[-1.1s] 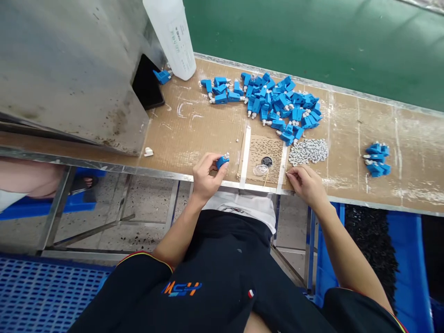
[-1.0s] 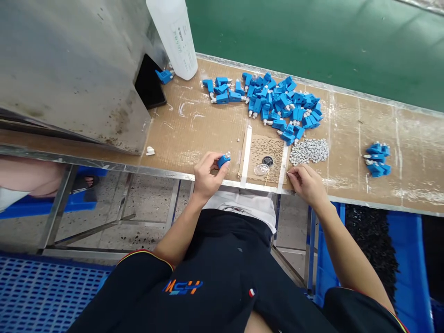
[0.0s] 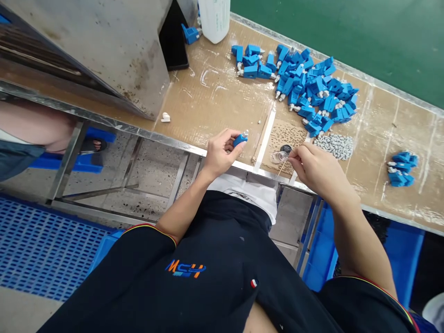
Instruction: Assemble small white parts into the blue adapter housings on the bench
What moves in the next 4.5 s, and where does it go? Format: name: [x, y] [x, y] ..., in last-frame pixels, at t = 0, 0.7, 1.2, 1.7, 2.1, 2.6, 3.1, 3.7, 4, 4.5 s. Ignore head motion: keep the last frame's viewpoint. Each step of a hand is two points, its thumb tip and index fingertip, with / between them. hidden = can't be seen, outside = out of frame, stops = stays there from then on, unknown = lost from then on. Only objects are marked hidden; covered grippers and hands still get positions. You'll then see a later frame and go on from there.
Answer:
blue adapter housing: [239, 140] [240, 140] [241, 139] [244, 146] [260, 162] [263, 163] [261, 167] [265, 166] [260, 159] [258, 157]
left hand: [244, 144]/[242, 142] [245, 143]/[243, 142] [244, 143]/[243, 143] [251, 153]/[246, 145] [268, 175]/[259, 159] [273, 177]/[263, 164] [271, 185]/[269, 172] [271, 171]/[274, 158] [273, 169]/[276, 153] [276, 165]/[276, 155]
right hand: [290, 158]/[290, 163] [291, 156]/[289, 161] [291, 155]/[289, 161] [302, 155]/[303, 162] [273, 166]/[270, 169] [272, 167]/[270, 172] [268, 172]/[268, 178] [268, 172]/[270, 165] [264, 167]/[267, 163] [266, 163]/[267, 160]

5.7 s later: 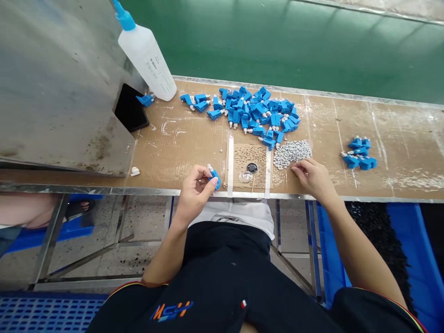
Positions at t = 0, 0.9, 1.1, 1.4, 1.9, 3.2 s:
blue adapter housing: [214, 179] [217, 183] [215, 183] [215, 186] [211, 192] [214, 190]
left hand: [220, 179]/[208, 179] [220, 179]/[214, 183] [218, 179]/[214, 183] [219, 182]/[214, 185] [216, 187]/[212, 190] [218, 189]/[211, 182]
right hand: [292, 166]/[292, 170] [273, 177]/[275, 181] [273, 176]/[275, 181] [257, 176]/[258, 180] [252, 175]/[255, 179] [267, 179]/[270, 183]

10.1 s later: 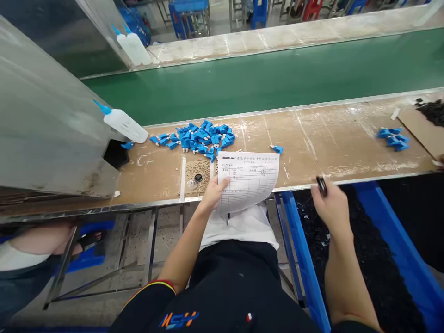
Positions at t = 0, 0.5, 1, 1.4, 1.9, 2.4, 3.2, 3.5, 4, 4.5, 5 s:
white paper form: [248, 181] [266, 163] [273, 166] stops
black pen: [322, 187] [299, 134] [363, 166] [331, 151] [321, 138] [321, 145] [313, 143] [308, 142] [310, 149] stops
left hand: [232, 175]/[234, 174] [254, 158]/[254, 163] [262, 150]/[261, 138] [290, 179]/[291, 162] [291, 171]/[293, 162] [288, 167]/[286, 154] [288, 166]/[291, 162] stops
right hand: [306, 185]/[303, 182] [296, 139]/[298, 138] [361, 152]/[336, 163] [319, 144]/[311, 154] [300, 136]/[307, 147] [301, 137]/[303, 146] [292, 140]/[300, 149] [288, 144]/[294, 148] [289, 149]/[296, 154] stops

